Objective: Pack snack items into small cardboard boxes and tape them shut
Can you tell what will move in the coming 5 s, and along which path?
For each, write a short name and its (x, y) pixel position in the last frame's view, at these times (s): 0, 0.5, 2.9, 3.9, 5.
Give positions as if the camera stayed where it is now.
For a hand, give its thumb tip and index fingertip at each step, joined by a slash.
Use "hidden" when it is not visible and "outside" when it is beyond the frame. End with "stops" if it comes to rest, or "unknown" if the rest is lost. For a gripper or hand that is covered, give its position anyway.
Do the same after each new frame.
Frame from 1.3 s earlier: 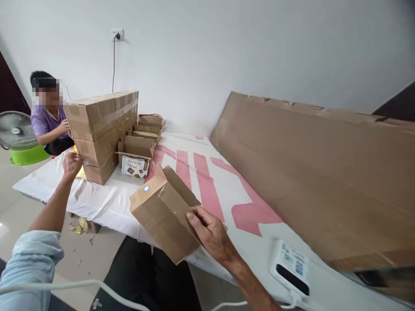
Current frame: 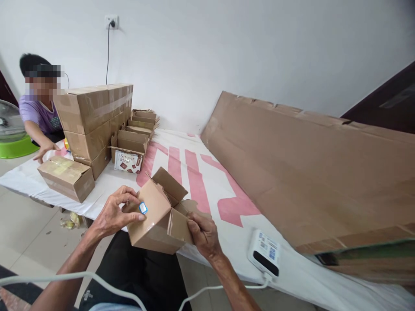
left hand: (147, 217)/(141, 209) (144, 213)/(143, 209) (67, 138)/(66, 143) (117, 187)/(116, 187) (138, 212)/(146, 205)

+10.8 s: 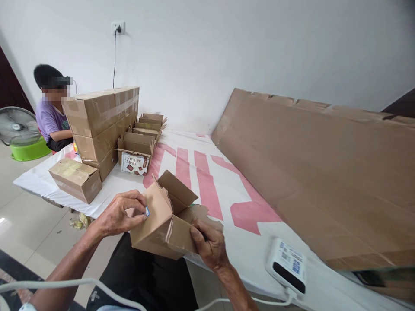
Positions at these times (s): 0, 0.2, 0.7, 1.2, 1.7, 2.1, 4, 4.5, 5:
left hand: (144, 216)/(147, 219) (143, 215)/(146, 220) (137, 214)/(141, 220) (136, 214)/(137, 220) (141, 214)/(140, 220) (141, 211)/(138, 219) (78, 153)/(75, 153) (83, 155)/(82, 153) (84, 158)/(82, 159)

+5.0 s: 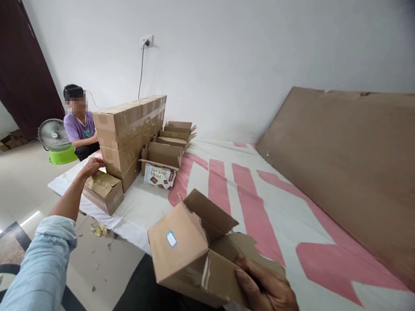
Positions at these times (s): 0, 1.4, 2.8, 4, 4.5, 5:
small blue and white sticker: (171, 238) (167, 243) hidden (163, 241) stops
left hand: (109, 165)/(107, 166) (169, 246)/(173, 245) (157, 245)/(163, 245) (158, 245)/(162, 246) (160, 247)/(161, 252) (161, 247)/(158, 256)
right hand: (234, 267)/(232, 275) (232, 274)/(240, 294) (220, 275)/(230, 293) (224, 274)/(235, 295) (223, 274)/(234, 295) (222, 274)/(231, 293)

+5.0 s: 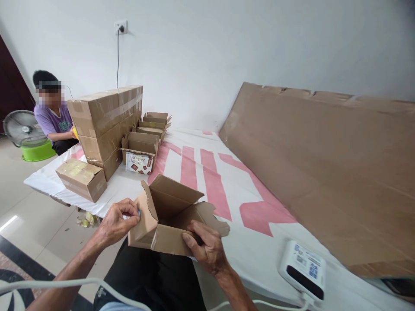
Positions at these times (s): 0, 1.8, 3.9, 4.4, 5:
open plain brown cardboard box: (170, 219) hidden (158, 214) (146, 220) (215, 163)
left hand: (138, 219)/(137, 226) (82, 148)/(81, 148) unknown

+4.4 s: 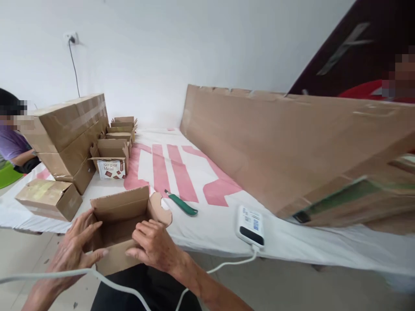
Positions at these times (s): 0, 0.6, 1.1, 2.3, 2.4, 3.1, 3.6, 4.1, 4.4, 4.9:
open plain brown cardboard box: (123, 228) (174, 160) (172, 159) (173, 155) (171, 156) (120, 162) (114, 158) (111, 160) (109, 165) (109, 165)
open cardboard box with Super Meal label: (111, 160) (111, 160) (111, 160) (118, 148) (119, 147) (115, 140) stops
left hand: (103, 245)/(104, 223) (104, 226)/(102, 208) (108, 205)/(104, 195) (125, 164)/(117, 153) (126, 164)/(119, 153) (117, 186)/(118, 182) (118, 176)/(117, 173) (127, 169)/(123, 175) (128, 177)/(127, 180) (71, 191)/(71, 189)
right hand: (124, 255)/(139, 244) (173, 175)/(177, 173) (171, 172)/(170, 165) (193, 170)/(184, 169) (190, 170)/(182, 168) (126, 170)/(124, 170) (114, 180)/(110, 172) (176, 200)/(177, 196) (181, 198)/(180, 197) (184, 198)/(185, 195)

